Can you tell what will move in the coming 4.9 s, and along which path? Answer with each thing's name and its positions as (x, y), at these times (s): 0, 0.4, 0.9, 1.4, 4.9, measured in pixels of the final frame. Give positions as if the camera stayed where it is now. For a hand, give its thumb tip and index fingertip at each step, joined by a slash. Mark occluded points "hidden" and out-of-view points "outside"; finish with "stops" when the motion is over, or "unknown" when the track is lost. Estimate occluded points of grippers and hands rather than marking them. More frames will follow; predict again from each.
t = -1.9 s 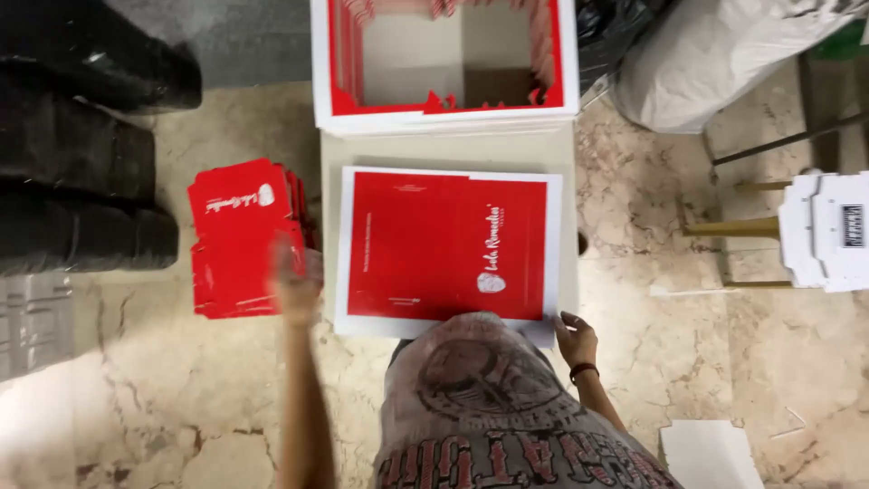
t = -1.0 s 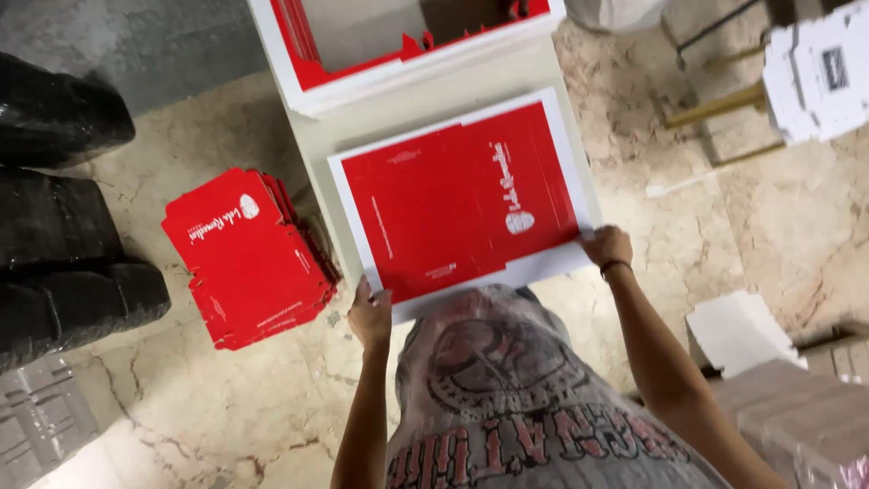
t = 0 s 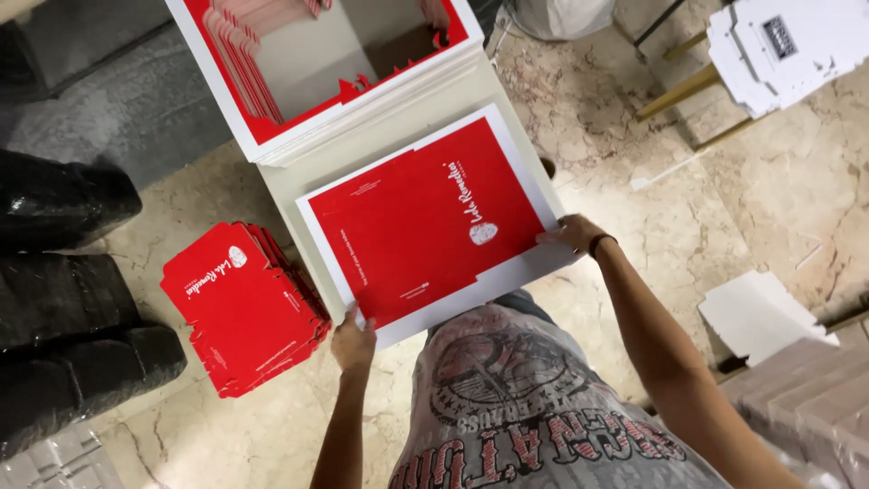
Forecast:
bunch of red printed die-cut box blanks: (429, 221) (434, 219) (442, 271) (432, 261) (432, 249)
left hand: (371, 320)/(356, 303) (360, 312)/(347, 311) (366, 361)/(372, 360) (300, 357)/(327, 352) (504, 254)/(469, 204)
right hand: (537, 235)/(558, 225) (544, 237)/(541, 243) (542, 280)/(541, 284) (594, 218)/(583, 211) (539, 260)/(533, 257)

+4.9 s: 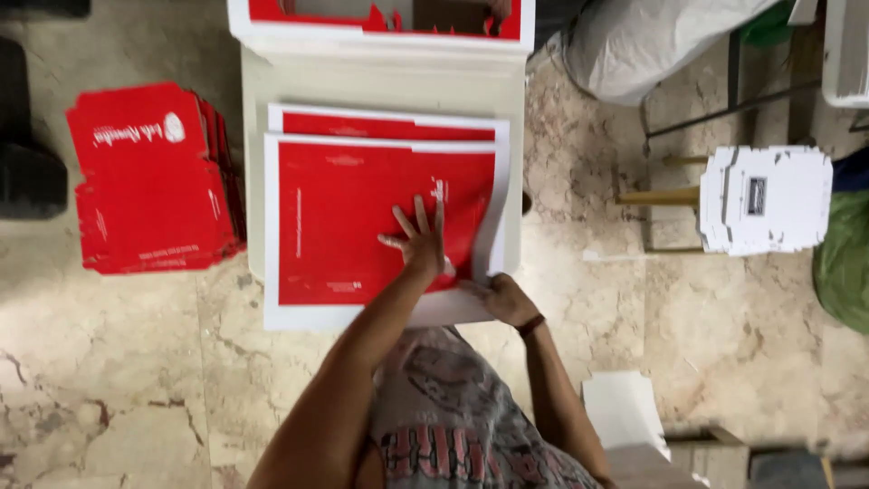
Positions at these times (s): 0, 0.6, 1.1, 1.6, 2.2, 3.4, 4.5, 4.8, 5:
bunch of red printed die-cut box blanks: (384, 225) (384, 219) (384, 218) (394, 221) (392, 217) (392, 191) (399, 205) (409, 211) (409, 210)
left hand: (449, 264)/(441, 200) (438, 229)/(469, 194) (439, 219)/(466, 197) (424, 245)/(446, 184) (423, 240)/(445, 178) (395, 276)/(440, 242) (395, 269)/(439, 238) (392, 292)/(434, 253) (397, 290)/(439, 254)
right hand: (477, 285)/(474, 278) (479, 169)/(487, 192) (480, 148)/(494, 160) (462, 174)/(473, 173) (472, 152)/(481, 137) (455, 273)/(461, 277) (428, 298)/(427, 287) (424, 287)/(421, 300) (426, 293)/(417, 305)

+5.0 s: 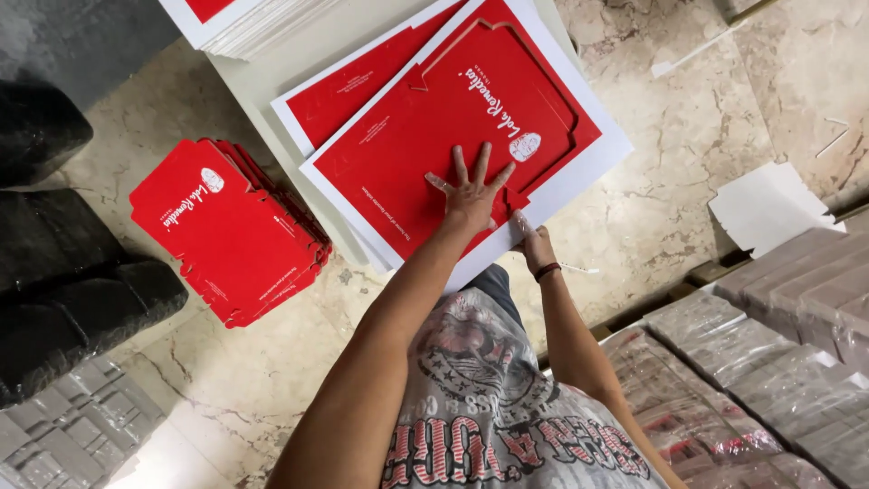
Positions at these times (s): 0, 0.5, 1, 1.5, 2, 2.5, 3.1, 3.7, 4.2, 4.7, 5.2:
bunch of red printed die-cut box blanks: (456, 139) (457, 135) (455, 131) (456, 129) (455, 137) (469, 138) (467, 133) (456, 130) (467, 132) (472, 132) (459, 136)
left hand: (489, 222)/(511, 164) (496, 198)/(503, 145) (487, 193)/(495, 139) (472, 199)/(489, 140) (461, 201)/(469, 164) (454, 253)/(455, 190) (451, 249)/(456, 186) (440, 242)/(456, 184) (427, 216)/(413, 149) (422, 226)/(409, 147) (421, 200)/(397, 141)
right hand: (516, 210)/(512, 226) (516, 204)/(512, 225) (509, 193)/(510, 213) (494, 208)/(495, 210) (519, 214)/(516, 220) (465, 238)/(477, 233) (472, 237)/(477, 249) (467, 247)/(470, 249) (478, 232)/(479, 233) (458, 257)/(456, 246) (481, 246)/(478, 244)

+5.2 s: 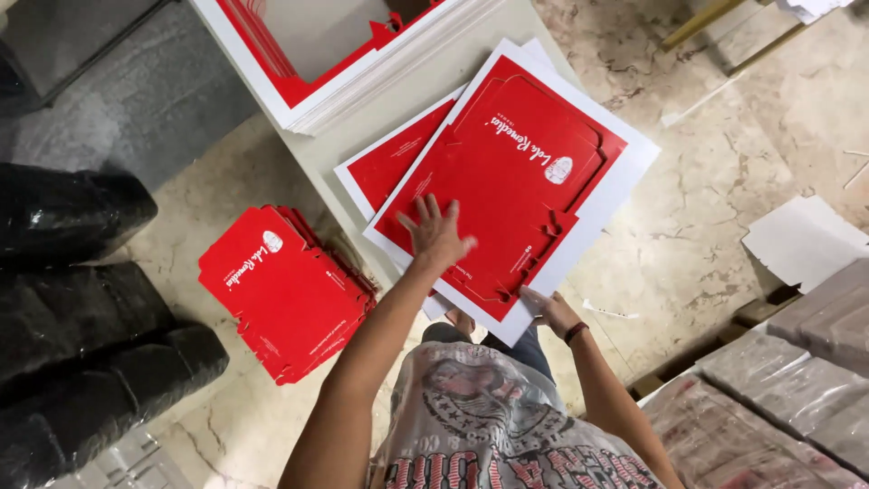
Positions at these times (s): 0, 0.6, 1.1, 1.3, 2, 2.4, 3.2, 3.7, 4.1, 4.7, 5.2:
bunch of red printed die-cut box blanks: (500, 187) (514, 249) (486, 236) (483, 237) (480, 206) (477, 205) (475, 200) (488, 195) (490, 197) (503, 196) (495, 194)
left hand: (470, 246)/(445, 194) (473, 333)/(469, 330) (506, 329)/(505, 327) (488, 339)/(491, 315) (585, 213)/(567, 164) (583, 216)/(566, 151) (602, 223)/(573, 165) (600, 213)/(580, 151) (594, 217)/(583, 163) (604, 225)/(598, 160) (593, 212)/(586, 157)
right hand: (526, 289)/(522, 288) (596, 254)/(612, 254) (589, 222)/(619, 197) (577, 255)/(589, 260) (573, 168)/(594, 165) (574, 165)/(597, 169) (602, 208)/(607, 220) (608, 192)/(626, 211) (627, 199)/(616, 215) (628, 201)/(626, 220) (616, 204)/(630, 219)

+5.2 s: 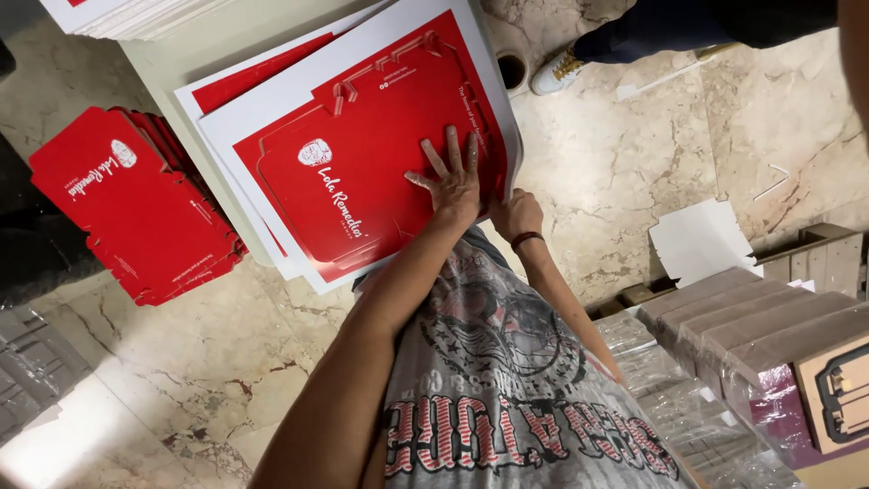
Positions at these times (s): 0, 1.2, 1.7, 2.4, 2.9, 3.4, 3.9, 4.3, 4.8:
bunch of red printed die-cut box blanks: (376, 152) (397, 144) (405, 140) (395, 152) (399, 161) stops
bunch of red and white cardboard offcut frames: hidden hidden hidden (371, 173) (281, 89) (258, 266) outside outside outside
left hand: (469, 197)/(472, 137) (413, 228)/(407, 160) (417, 193)/(413, 155) (367, 267)/(367, 238) (169, 198)/(161, 164) (141, 312)/(121, 322) outside outside (160, 12)/outside
right hand: (489, 197)/(501, 215) (430, 212)/(428, 233) (431, 217)/(426, 244) (482, 220)/(477, 180) outside (512, 123)/(577, 91) outside outside outside

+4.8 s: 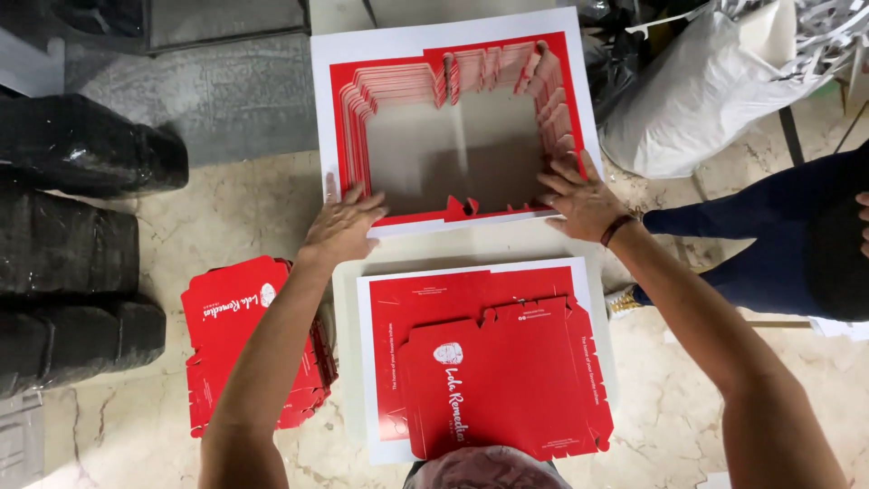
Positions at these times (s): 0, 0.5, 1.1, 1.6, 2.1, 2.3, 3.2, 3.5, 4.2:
bunch of red printed die-cut box blanks: (501, 382) (498, 374) (564, 412) (331, 370) (212, 342) (238, 342) stops
bunch of red and white cardboard offcut frames: (455, 128) (419, 184) stops
left hand: (381, 249)/(386, 208) (445, 395)/(393, 368) (448, 413)/(439, 384) (168, 376)/(160, 360) (124, 301)/(99, 288) (178, 377)/(155, 346) (248, 442)/(248, 442) (311, 406)/(313, 403) (375, 409)/(360, 392)
right hand: (543, 223)/(542, 197) (587, 363)/(607, 344) (629, 389)/(630, 380) (411, 413)/(410, 406) (279, 461)/(274, 468) (334, 478)/(342, 469) outside outside/(557, 487) (582, 392)/(593, 390)

